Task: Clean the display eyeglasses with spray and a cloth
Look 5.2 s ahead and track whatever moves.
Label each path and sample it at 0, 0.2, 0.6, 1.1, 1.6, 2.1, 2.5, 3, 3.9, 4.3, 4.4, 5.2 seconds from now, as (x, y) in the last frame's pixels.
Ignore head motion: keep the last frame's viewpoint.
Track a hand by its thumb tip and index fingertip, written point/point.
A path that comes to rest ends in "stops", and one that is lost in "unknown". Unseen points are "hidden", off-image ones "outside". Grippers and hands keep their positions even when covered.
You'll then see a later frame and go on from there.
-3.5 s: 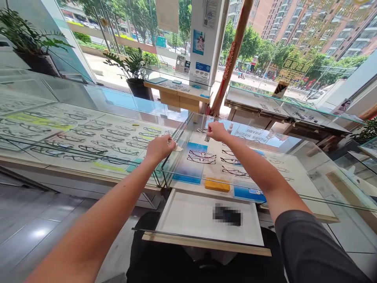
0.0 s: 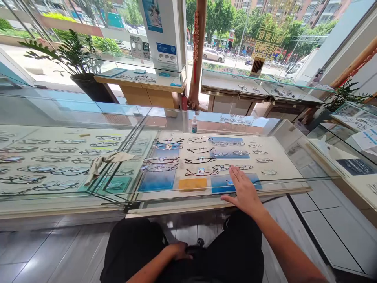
red thin-framed eyeglasses: (199, 141) (199, 141) (199, 141) (199, 141) (196, 144) (189, 123) (190, 126) (192, 128) (191, 130) (196, 127) stops
left hand: (198, 266)/(192, 260) (205, 253)/(200, 255) (201, 181)/(201, 175) (205, 173)/(204, 174) (192, 146)/(191, 149) (182, 119)/(182, 122) (185, 127)/(184, 129) (186, 125)/(184, 128) (186, 129)/(184, 132) (184, 125)/(181, 130) (182, 123)/(180, 128) (187, 126)/(183, 130)
right hand: (220, 197)/(229, 168) (221, 196)/(228, 169) (221, 191)/(228, 169) (222, 191)/(229, 169) (221, 189)/(228, 168) (218, 186)/(222, 167) (186, 128)/(189, 129) (195, 126)/(199, 131) (201, 128)/(198, 125) (196, 130)/(194, 126) (196, 130)/(195, 127) (186, 136)/(188, 125)

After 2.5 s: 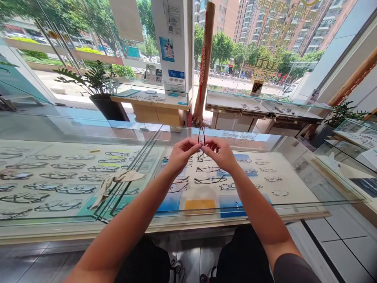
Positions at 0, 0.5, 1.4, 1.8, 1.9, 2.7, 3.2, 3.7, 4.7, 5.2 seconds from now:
red thin-framed eyeglasses: (201, 143) (203, 145) (202, 147) (206, 143) (205, 144) (206, 142) (216, 137) (224, 134) (205, 149) (205, 148)
small spray bottle: (204, 144) (204, 144) (204, 144) (204, 144) (204, 144) (204, 144) (204, 144) (204, 142) (189, 148) (191, 149)
left hand: (201, 146)/(198, 148) (201, 144)/(198, 147) (201, 147)/(197, 150) (199, 144)/(195, 148) (197, 142)/(193, 146) (201, 145)/(197, 148) (211, 138)/(208, 137) (211, 143)/(206, 136) (192, 137)/(192, 153) (196, 139)/(194, 154)
right hand: (201, 147)/(203, 148) (209, 144)/(212, 149) (214, 146)/(212, 143) (208, 148)/(207, 144) (209, 148)/(208, 145) (199, 154)/(201, 143) (211, 143)/(209, 138) (222, 136)/(219, 136) (204, 150)/(197, 153) (205, 151)/(197, 153)

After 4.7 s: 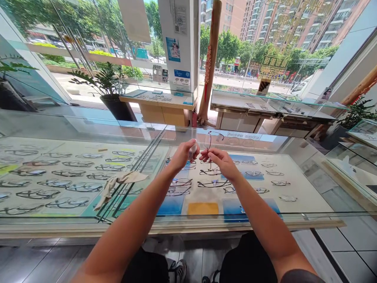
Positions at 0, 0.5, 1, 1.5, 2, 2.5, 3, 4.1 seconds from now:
small spray bottle: (193, 150) (195, 151) (199, 155) (191, 148) (142, 132) (122, 148) stops
beige cleaning cloth: (118, 183) (118, 183) (118, 183) (118, 183) (118, 183) (118, 183) (113, 190) (136, 161)
left hand: (196, 138)/(196, 155) (200, 141)/(198, 156) (207, 151)/(196, 162) (192, 137)/(193, 150) (149, 139)/(146, 136) (132, 154)/(124, 148) (129, 179)/(122, 179) (137, 141)/(141, 137)
right hand: (209, 153)/(201, 155) (209, 153)/(201, 155) (216, 146)/(208, 147) (211, 150)/(204, 153) (217, 146)/(210, 148) (215, 148)/(209, 150) stops

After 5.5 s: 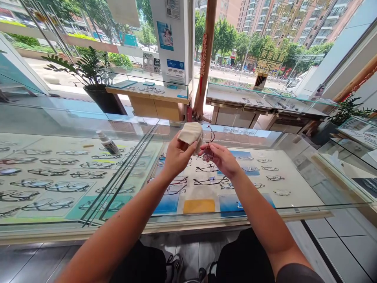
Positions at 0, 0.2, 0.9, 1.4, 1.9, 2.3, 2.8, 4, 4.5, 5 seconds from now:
red thin-framed eyeglasses: (208, 147) (207, 149) (204, 150) (203, 151) (202, 152) (201, 152) (203, 150) (212, 145) stops
beige cleaning cloth: (191, 134) (193, 136) (193, 142) (195, 147) (196, 147) (196, 147) (196, 146) (204, 158) stops
left hand: (200, 143)/(195, 135) (202, 149)/(197, 143) (196, 137)/(197, 138) (202, 144)/(200, 145) (204, 150)/(205, 150) (206, 149)/(205, 148) (199, 145)/(200, 147) (205, 146)/(209, 154) (208, 147)/(209, 152) (214, 160)/(211, 153)
right hand: (209, 145)/(201, 149) (208, 146)/(200, 150) (204, 150)/(197, 155) (203, 153)/(197, 157) (203, 153)/(197, 158) (200, 156)/(195, 161) (204, 154)/(197, 159) (214, 142)/(205, 144) (207, 147)/(199, 147) (210, 144)/(202, 145)

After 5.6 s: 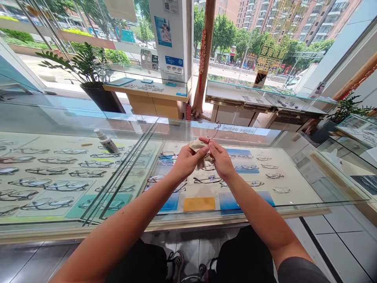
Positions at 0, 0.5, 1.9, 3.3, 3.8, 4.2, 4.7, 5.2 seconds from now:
red thin-framed eyeglasses: (210, 145) (211, 144) (211, 145) (220, 141) (230, 138) (231, 134) (227, 133) (223, 139)
beige cleaning cloth: (200, 151) (202, 151) (203, 150) (199, 144) (210, 153) (160, 135) (143, 150) hidden
left hand: (212, 149)/(209, 147) (211, 149)/(207, 153) (211, 151)/(207, 155) (202, 140)/(203, 141) (213, 157)/(215, 157) (159, 128)/(158, 125) (147, 146)/(142, 144) (160, 135)/(145, 131)
right hand: (208, 143)/(198, 141) (212, 140)/(202, 141) (213, 141)/(203, 140) (215, 140)/(211, 140) (224, 136)/(220, 138) (226, 134)/(218, 135) (224, 136)/(216, 136) (222, 138)/(214, 141)

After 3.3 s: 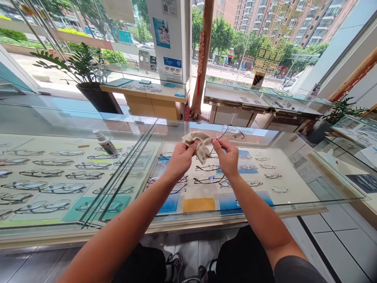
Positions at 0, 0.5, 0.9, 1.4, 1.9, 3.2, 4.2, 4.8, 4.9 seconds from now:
red thin-framed eyeglasses: (219, 141) (229, 138) (230, 134) (227, 134) (223, 139) (201, 117) (209, 78) (207, 84) (207, 85)
beige cleaning cloth: (199, 145) (209, 153) (160, 135) (142, 151) hidden hidden hidden hidden hidden
left hand: (202, 140)/(203, 142) (213, 157)/(215, 157) (159, 129)/(158, 126) (146, 146)/(142, 145) (159, 136)/(144, 132) (201, 129)/(196, 105) (198, 88)/(178, 63) (198, 91)/(184, 74) (199, 91)/(184, 75)
right hand: (214, 140)/(210, 141) (224, 136)/(219, 139) (225, 135)/(217, 136) (223, 136)/(216, 137) (222, 139)/(214, 141) (205, 130)/(221, 142) (226, 96)/(233, 73) (227, 96)/(230, 85) (227, 96)/(231, 86)

